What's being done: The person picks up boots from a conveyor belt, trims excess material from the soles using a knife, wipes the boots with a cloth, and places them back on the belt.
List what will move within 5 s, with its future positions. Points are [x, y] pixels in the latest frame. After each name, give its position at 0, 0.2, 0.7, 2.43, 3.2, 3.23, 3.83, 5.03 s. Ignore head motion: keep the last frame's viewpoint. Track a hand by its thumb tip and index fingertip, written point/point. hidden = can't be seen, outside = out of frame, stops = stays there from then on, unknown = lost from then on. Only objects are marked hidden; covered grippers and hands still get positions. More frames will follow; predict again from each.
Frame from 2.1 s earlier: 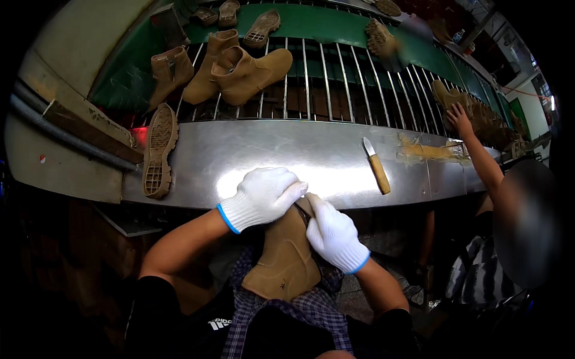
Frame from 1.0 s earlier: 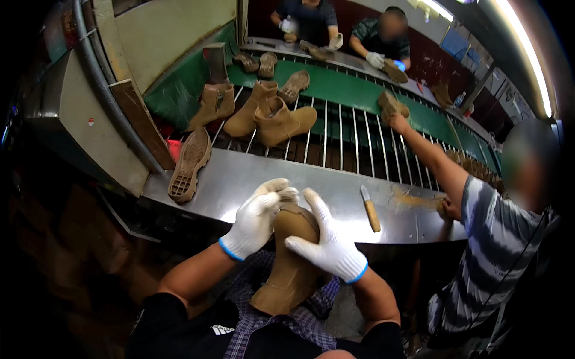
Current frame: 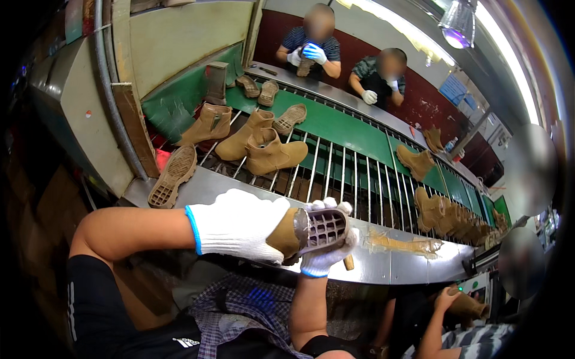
tan suede boot with sole: [296, 233] [301, 230] [322, 244] [250, 233] [254, 221] [256, 220] [264, 223] [262, 222]
wooden-handled knife: [349, 260] [349, 260] hidden [270, 233] [274, 238] [287, 232] [290, 223] [280, 220]
left hand: [278, 260]/[275, 214] [292, 260]/[285, 213] [303, 261]/[301, 230] [247, 242]/[238, 206] [246, 232]/[237, 197] [247, 232]/[241, 195] [255, 233]/[255, 209] [252, 229]/[257, 202]
right hand: [347, 235]/[342, 208] [328, 238]/[327, 207] [336, 250]/[336, 232] [258, 234]/[274, 229] [266, 242]/[281, 237] [277, 238]/[292, 233] [284, 230]/[301, 229] [279, 228]/[293, 226]

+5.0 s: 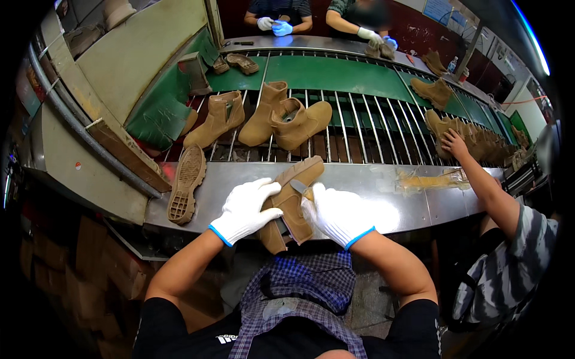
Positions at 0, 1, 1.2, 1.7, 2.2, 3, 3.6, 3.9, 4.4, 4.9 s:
tan suede boot with sole: [287, 201] [291, 196] [287, 208] [301, 206] [300, 212] [304, 214] [300, 216] [295, 210] [285, 213] [310, 221]
wooden-handled knife: [306, 192] [359, 179] [351, 189] [354, 186] [315, 212] [310, 198] [312, 202] [313, 204] [296, 207] [342, 205]
left hand: [279, 211]/[276, 182] [283, 203]/[276, 175] [309, 186]/[306, 149] [266, 221]/[254, 182] [292, 199]/[288, 180] [299, 208]/[292, 186] [293, 197]/[296, 185] [295, 187]/[288, 186] [290, 192]/[295, 186] [329, 210]/[329, 168]
right hand: [306, 203]/[321, 196] [350, 185]/[354, 187] [341, 194]/[349, 188] [344, 192]/[348, 186] [322, 224]/[325, 204] [319, 208]/[312, 196] [316, 220]/[310, 195] [320, 222]/[310, 195] [306, 227]/[302, 203] [341, 213]/[343, 198]

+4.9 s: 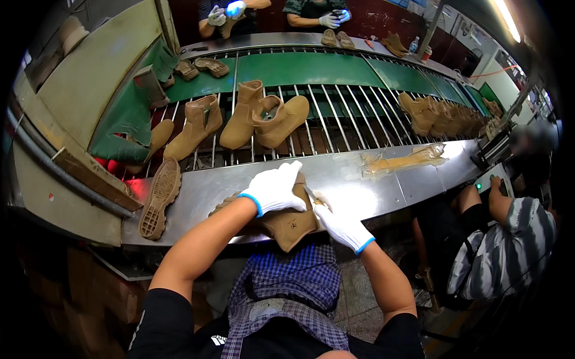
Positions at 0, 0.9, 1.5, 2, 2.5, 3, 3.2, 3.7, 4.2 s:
tan suede boot with sole: [286, 220] [281, 226] [247, 219] [302, 140] [349, 111] [349, 111] hidden hidden hidden
wooden-handled knife: [315, 199] [309, 205] [348, 210] stops
tan suede zippered boot upper: [279, 121] [279, 121] [279, 121] [279, 121] [289, 131] [292, 218] [300, 251] [312, 260] [330, 275]
tan rubber sole: [160, 197] [160, 197] [160, 197] [160, 197] [160, 197] [155, 205] [170, 197] [205, 212] [290, 248]
left hand: [304, 206]/[298, 164] [299, 213]/[301, 172] [198, 205]/[180, 187] [204, 212]/[192, 198] [206, 209]/[197, 199] [186, 175]/[181, 164] [177, 170]/[164, 159] [207, 172]/[211, 170] [279, 234]/[280, 205]
right hand: [316, 208]/[316, 192] [310, 220]/[313, 199] [260, 215]/[257, 175] [314, 151]/[301, 129] [292, 99]/[290, 102] [330, 213]/[319, 210] [315, 284]/[308, 275] [329, 244]/[308, 242] [351, 254]/[319, 256]

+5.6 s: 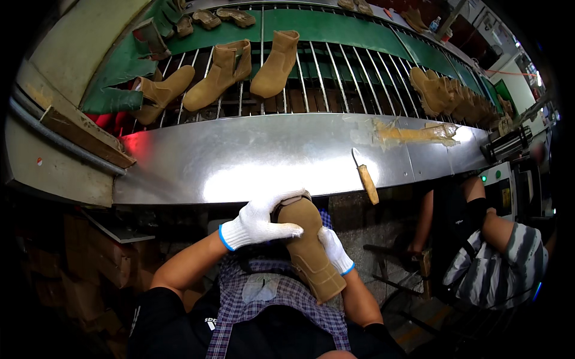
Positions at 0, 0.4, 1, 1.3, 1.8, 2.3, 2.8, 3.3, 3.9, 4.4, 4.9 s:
tan suede zippered boot upper: [309, 247] [309, 247] [280, 255] [282, 248] [275, 260] [275, 261] [276, 235] [245, 237] [253, 236] stops
tan rubber sole: [293, 199] [293, 201] [271, 193] [267, 200] [277, 201] [271, 206] [268, 177] [272, 196] [295, 225] stops
left hand: [300, 234]/[301, 190] [297, 230]/[301, 190] [284, 211]/[296, 165] [265, 236]/[255, 197] [282, 203]/[291, 180] [271, 223]/[288, 184] [261, 238]/[238, 162] [251, 207]/[258, 170] [265, 200]/[259, 166] stops
right hand: [317, 227]/[299, 228] [317, 223]/[299, 220] [314, 199]/[306, 171] [292, 214]/[291, 155] [294, 227]/[296, 176] [302, 214]/[299, 174] [300, 178]/[284, 168] [280, 220]/[286, 192] [260, 169]/[271, 172] [265, 174]/[268, 164] [257, 167]/[270, 164]

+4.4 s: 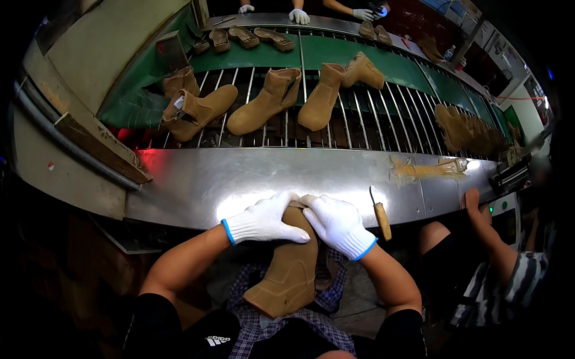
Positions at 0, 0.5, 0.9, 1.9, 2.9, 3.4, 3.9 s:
tan suede zippered boot upper: [287, 267] [288, 268] [288, 269] [270, 278] [265, 290] [258, 288] [217, 233]
tan rubber sole: [327, 260] [324, 258] [320, 245] [302, 245] [283, 234] [271, 228] [246, 198]
left hand: [304, 239]/[297, 201] [302, 237]/[294, 201] [300, 235]/[300, 202] [294, 203]/[289, 207] [258, 196]/[281, 190] [255, 212]/[263, 185] [189, 219]/[209, 192]
right hand: [304, 211]/[306, 201] [296, 204]/[307, 200] [315, 256]/[319, 219] [300, 282]/[305, 248] [271, 265]/[273, 208] [255, 251]/[269, 194] [311, 248]/[289, 162]

